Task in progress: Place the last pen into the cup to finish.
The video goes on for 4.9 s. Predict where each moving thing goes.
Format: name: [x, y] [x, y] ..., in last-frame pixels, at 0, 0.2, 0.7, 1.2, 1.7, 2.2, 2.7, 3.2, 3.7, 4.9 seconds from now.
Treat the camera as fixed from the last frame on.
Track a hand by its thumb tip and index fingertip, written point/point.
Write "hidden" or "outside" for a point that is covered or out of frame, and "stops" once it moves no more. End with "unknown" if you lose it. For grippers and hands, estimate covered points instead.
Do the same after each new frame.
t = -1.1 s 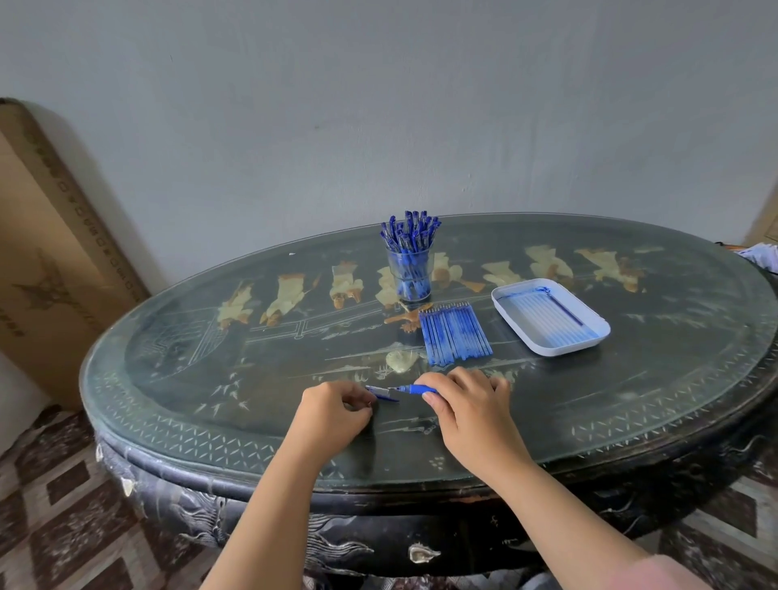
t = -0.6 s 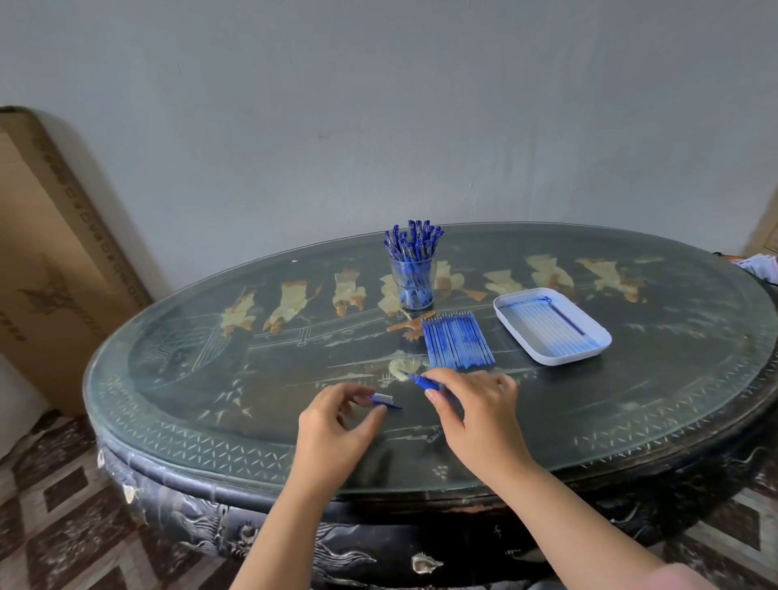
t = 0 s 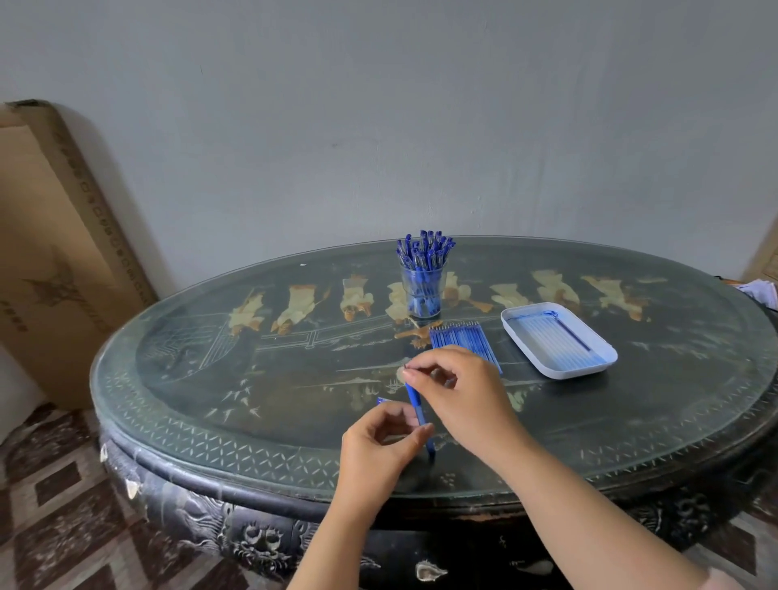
blue pen barrel with rubber grip: [418, 411] [421, 413] [397, 397] [337, 368] [344, 367] [342, 368] [345, 367] stops
pale used pen refill: [407, 367] [411, 359] [475, 289] [434, 363] [438, 361] [435, 355] hidden hidden hidden hidden
dark blue pen refill: [570, 332] [570, 332] [570, 332] [570, 332] [570, 332] [570, 332] [566, 326] [513, 286] [386, 282] [350, 363]
left hand: [429, 435]/[418, 429] [431, 434]/[420, 429] [406, 416]/[397, 411] [343, 375]/[339, 371] [349, 378]/[344, 371] [349, 378]/[344, 371] [355, 378]/[351, 371] [353, 380]/[350, 370] stops
right hand: [405, 377]/[401, 375] [406, 336]/[401, 341] [482, 278]/[481, 261] [427, 342]/[428, 337] [427, 342]/[431, 342] [433, 326]/[438, 324] [581, 353]/[581, 345] [533, 312]/[521, 315] [376, 300]/[368, 299] [372, 425]/[378, 423]

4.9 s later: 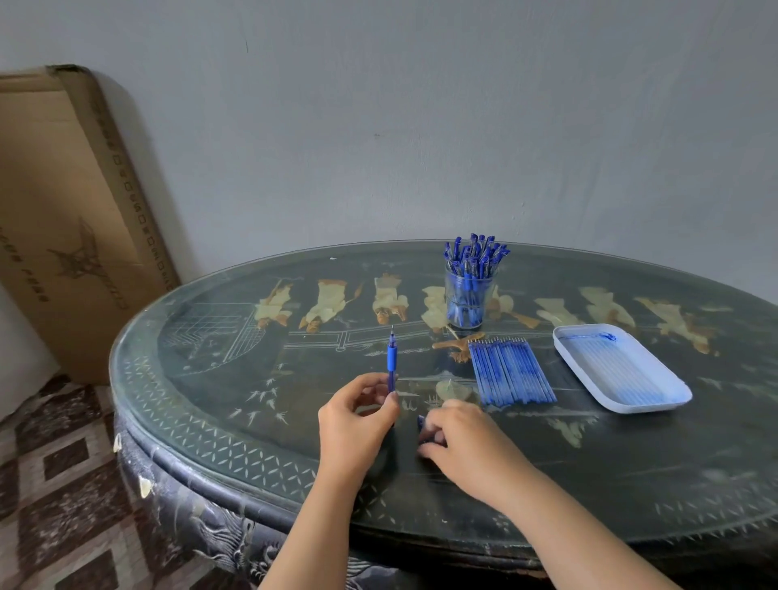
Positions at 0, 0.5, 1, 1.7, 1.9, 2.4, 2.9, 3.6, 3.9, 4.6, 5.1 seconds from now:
blue pen barrel with rubber grip: [391, 384] [396, 385] [394, 384] [394, 385] [396, 385] [395, 385] [396, 386] [397, 384] [399, 384] [396, 383] [409, 368]
clear pen cap with blue clip: [424, 425] [424, 425] [424, 425] [424, 425] [424, 425] [424, 425] [424, 425] [431, 310] [404, 315] [397, 335] [417, 334]
small metal pen tip cone: hidden [404, 323] [397, 338] [400, 337] [401, 336] [397, 335] [399, 341] [399, 339] [402, 339] hidden hidden
right hand: [414, 448]/[420, 446] [404, 326]/[396, 327] [388, 338]/[385, 330] [385, 333]/[401, 329] [382, 338]/[400, 334] [393, 337]/[384, 328] [391, 335]/[398, 337] [427, 316]/[432, 301] [399, 318]/[402, 306] [391, 340]/[399, 332] [409, 360]/[410, 321]

